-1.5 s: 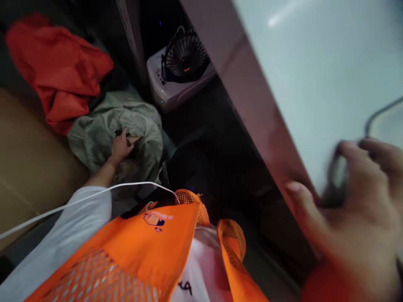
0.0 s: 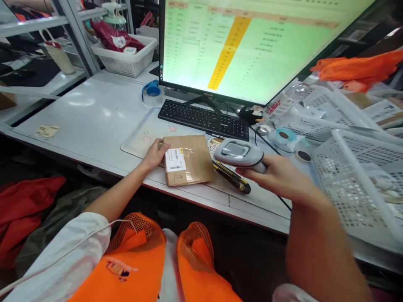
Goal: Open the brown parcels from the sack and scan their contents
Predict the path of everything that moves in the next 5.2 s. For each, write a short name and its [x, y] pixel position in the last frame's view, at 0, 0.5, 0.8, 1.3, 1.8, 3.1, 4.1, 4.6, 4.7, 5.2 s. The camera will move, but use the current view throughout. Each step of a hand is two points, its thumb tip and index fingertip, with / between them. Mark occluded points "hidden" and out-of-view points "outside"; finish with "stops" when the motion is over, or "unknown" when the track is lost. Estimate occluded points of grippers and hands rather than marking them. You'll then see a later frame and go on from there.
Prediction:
grey barcode scanner: [242, 156] [237, 148] [252, 157] hidden hidden [253, 166] stops
flat brown parcel with white label: [188, 159] [188, 164] [190, 166] [188, 165] [188, 164] [158, 161] [162, 153] [178, 167] [189, 169] [196, 166]
yellow and black utility knife: [232, 177] [232, 177] [232, 177] [232, 177] [232, 177] [195, 176] [176, 206] [227, 194] [228, 192] [234, 181]
left hand: [170, 142]/[166, 144] [170, 145]/[167, 146] [171, 146]/[168, 147] [172, 145]/[169, 148] [173, 145]/[168, 146] [163, 143]/[164, 137] [155, 137]/[156, 131] [165, 227]/[169, 207] [170, 245]/[182, 236] [184, 185]/[187, 165]
right hand: [234, 168]/[236, 166] [232, 158]/[234, 158] [248, 158]/[260, 153] [227, 134]/[227, 133] [216, 133]/[215, 130] [191, 180]/[190, 165] [173, 212]/[169, 191] [221, 192]/[225, 178] [221, 189]/[227, 176] [226, 179]/[228, 166]

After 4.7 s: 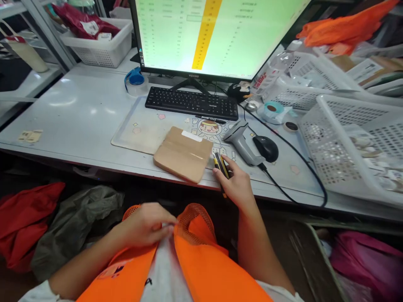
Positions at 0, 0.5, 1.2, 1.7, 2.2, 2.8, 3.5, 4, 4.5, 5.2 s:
flat brown parcel with white label: [183, 154] [189, 151] [190, 151] [188, 155] [190, 150] [191, 157] [185, 148] [172, 144] [171, 145] [175, 145]
yellow and black utility knife: [222, 169] [228, 159] [229, 176] [170, 143] [213, 150] [166, 142] [224, 143] [227, 156] [229, 169] [229, 169]
left hand: [171, 225]/[181, 215] [179, 170]/[180, 151] [181, 169]/[181, 153] [183, 170]/[184, 160] [182, 170]/[184, 161] [182, 170]/[184, 160] [174, 165]/[177, 156] [164, 156]/[165, 148] [169, 153]/[166, 151] [172, 140]/[170, 138]
right hand: [215, 168]/[220, 156] [218, 158]/[220, 146] [227, 181]/[225, 165] [179, 144]/[172, 142] [232, 155]/[221, 155] [178, 137]/[173, 141] [232, 151]/[222, 141] [182, 141]/[178, 129] [178, 141]/[172, 137] [178, 141]/[176, 125]

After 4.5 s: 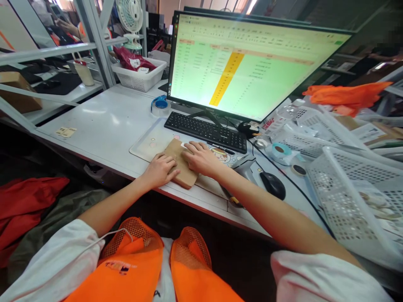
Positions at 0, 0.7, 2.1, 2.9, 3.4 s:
flat brown parcel with white label: [181, 164] [185, 164] [186, 160] [195, 176] [202, 163]
cream flat product box: hidden hidden hidden [191, 176] [197, 162]
left hand: [179, 170]/[176, 167] [184, 158]/[182, 157] [174, 164]/[178, 157] [178, 178]/[183, 163] [162, 148]/[168, 149]
right hand: [188, 161]/[183, 156] [188, 161]/[189, 146] [179, 160]/[174, 158] [221, 184]/[228, 171] [238, 172]/[232, 169]

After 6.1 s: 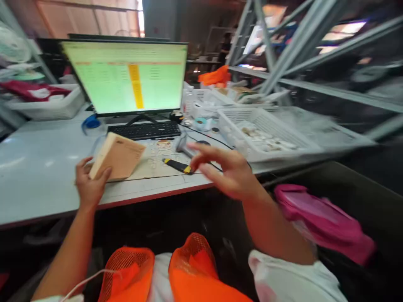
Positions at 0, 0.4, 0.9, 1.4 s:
grey barcode scanner: [188, 148] [184, 149] [180, 155] [184, 147]
cream flat product box: [118, 157] [143, 158] [144, 157] [126, 168]
left hand: [111, 168]/[89, 158] [135, 165]/[129, 160] [137, 167]/[131, 161] [109, 166]/[106, 161]

